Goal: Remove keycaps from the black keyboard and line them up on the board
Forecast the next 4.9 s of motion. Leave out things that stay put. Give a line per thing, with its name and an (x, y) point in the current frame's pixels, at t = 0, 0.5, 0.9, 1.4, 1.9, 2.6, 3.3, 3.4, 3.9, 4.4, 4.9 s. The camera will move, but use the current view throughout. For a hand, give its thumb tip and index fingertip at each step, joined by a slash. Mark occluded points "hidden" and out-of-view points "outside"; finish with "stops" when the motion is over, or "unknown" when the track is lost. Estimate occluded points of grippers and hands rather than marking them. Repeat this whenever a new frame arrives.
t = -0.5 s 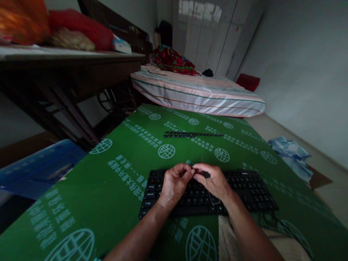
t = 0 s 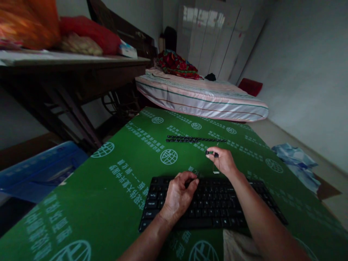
wire keycap puller with black handle: (216, 154) (208, 145) (208, 145) (206, 143) (206, 143) (206, 143) (206, 143) (206, 143) (206, 143) (218, 144) (240, 167)
black keycap: (207, 152) (203, 145) (203, 144) stops
right hand: (207, 156)/(206, 152) (204, 147)/(202, 145) (203, 147)/(202, 143) (201, 145)/(200, 142) (201, 145)/(199, 141) (201, 145)/(199, 141) (201, 145)/(200, 141) (201, 145)/(200, 141) (201, 145)/(199, 141) (209, 142)/(207, 140) (225, 159)/(222, 165)

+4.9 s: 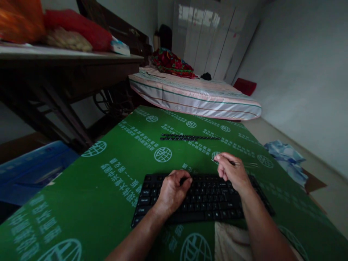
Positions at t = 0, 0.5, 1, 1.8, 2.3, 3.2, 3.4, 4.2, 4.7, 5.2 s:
wire keycap puller with black handle: (231, 162) (219, 171) (207, 175) (210, 174) (211, 173) (217, 175) (217, 174) (217, 167) (211, 173) (208, 176)
black keycap: hidden hidden hidden hidden (199, 181) (198, 180) (198, 180) (195, 175) stops
left hand: (189, 179)/(192, 180) (191, 179)/(193, 180) (191, 179)/(194, 180) (198, 187)/(201, 183) (200, 187)/(204, 185) (197, 184)/(202, 181) (197, 184)/(201, 180) (197, 180)/(195, 177) stops
right hand: (217, 156)/(214, 161) (205, 172)/(212, 181) (196, 177)/(205, 185) (202, 180)/(202, 183) (203, 179)/(200, 179) (206, 178)/(201, 181) (206, 177)/(200, 182) (209, 165)/(200, 159) (199, 180)/(196, 173) (196, 181)/(194, 175)

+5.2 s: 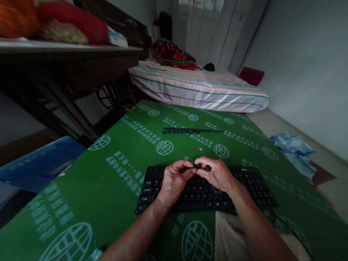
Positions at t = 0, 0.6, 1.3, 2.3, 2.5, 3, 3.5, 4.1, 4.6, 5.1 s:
wire keycap puller with black handle: (208, 168) (210, 141) (209, 139) (205, 137) (204, 136) (202, 134) stops
black keycap: (196, 166) (204, 140) (203, 139) (202, 135) (201, 134) stops
left hand: (196, 171)/(194, 168) (193, 172)/(195, 170) (194, 174)/(196, 173) (194, 175)/(197, 175) stops
right hand: (196, 173)/(194, 167) (205, 143)/(204, 140) (205, 141)/(202, 138) (204, 140)/(200, 133) (203, 139)/(199, 132) (201, 137)/(197, 129) stops

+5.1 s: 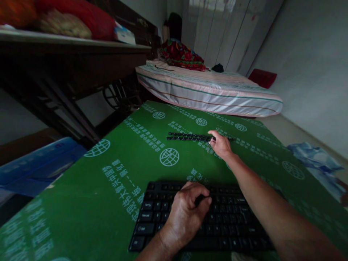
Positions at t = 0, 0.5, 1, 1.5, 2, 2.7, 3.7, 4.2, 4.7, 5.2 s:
wire keycap puller with black handle: (214, 138) (211, 140) (211, 140) (212, 140) (216, 139) (257, 178) (226, 191) (232, 188) (240, 186) (246, 190)
left hand: (207, 199)/(211, 200) (207, 200)/(211, 200) (208, 199)/(211, 200) (208, 200)/(212, 200) (208, 199)/(212, 200) (210, 197)/(212, 198) (211, 197)/(213, 198) (211, 197)/(214, 195) (221, 200)/(225, 199) (219, 194)/(223, 191)
right hand: (211, 142)/(208, 134) (210, 143)/(206, 135) (211, 143)/(208, 137) (211, 142)/(208, 137) (211, 140)/(212, 137) (238, 175)/(237, 176) (216, 191)/(220, 201) (221, 189)/(224, 189) (225, 188)/(227, 187) (232, 190)/(223, 190)

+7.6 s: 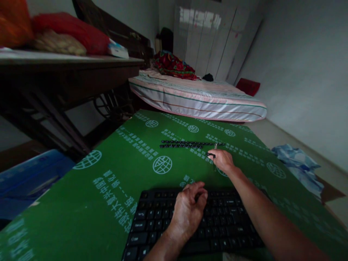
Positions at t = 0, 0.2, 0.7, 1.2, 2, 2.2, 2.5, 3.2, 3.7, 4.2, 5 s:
wire keycap puller with black handle: (214, 154) (213, 151) (214, 152) (212, 151) (208, 149) (208, 149) (210, 149) (244, 196) (237, 197) (235, 192) (225, 192)
black keycap: (209, 154) (208, 152) (208, 151) (208, 151) (205, 148) (205, 148) (205, 147) (210, 148) stops
right hand: (210, 157)/(207, 154) (209, 154)/(207, 151) (209, 154)/(208, 150) (209, 153)/(206, 151) (206, 149)/(204, 148) (206, 149)/(203, 148) (206, 149)/(205, 147) (229, 193)/(217, 194) (219, 198)/(218, 208) (218, 195)/(221, 201) (213, 193)/(222, 202)

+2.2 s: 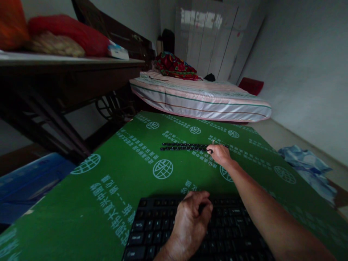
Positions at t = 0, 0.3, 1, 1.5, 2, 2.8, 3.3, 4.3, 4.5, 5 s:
wire keycap puller with black handle: (212, 152) (213, 151) (252, 206) (245, 207) (242, 201) (231, 200) (232, 202) (243, 202) (248, 204) (248, 207)
left hand: (208, 206)/(213, 198) (208, 205)/(213, 198) (211, 202)/(213, 193) (212, 202)/(214, 195) (212, 202)/(215, 194) (213, 203)/(215, 195) (212, 203)/(214, 195) (222, 212)/(224, 209) (221, 211)/(224, 208) (217, 207)/(220, 199)
right hand: (209, 151)/(206, 150) (209, 151)/(208, 149) (236, 203)/(222, 203) (224, 208)/(223, 218) (223, 204)/(227, 211) (218, 201)/(228, 212) (221, 206)/(223, 207) (224, 202)/(226, 203) (228, 202)/(231, 207) (229, 199)/(227, 207)

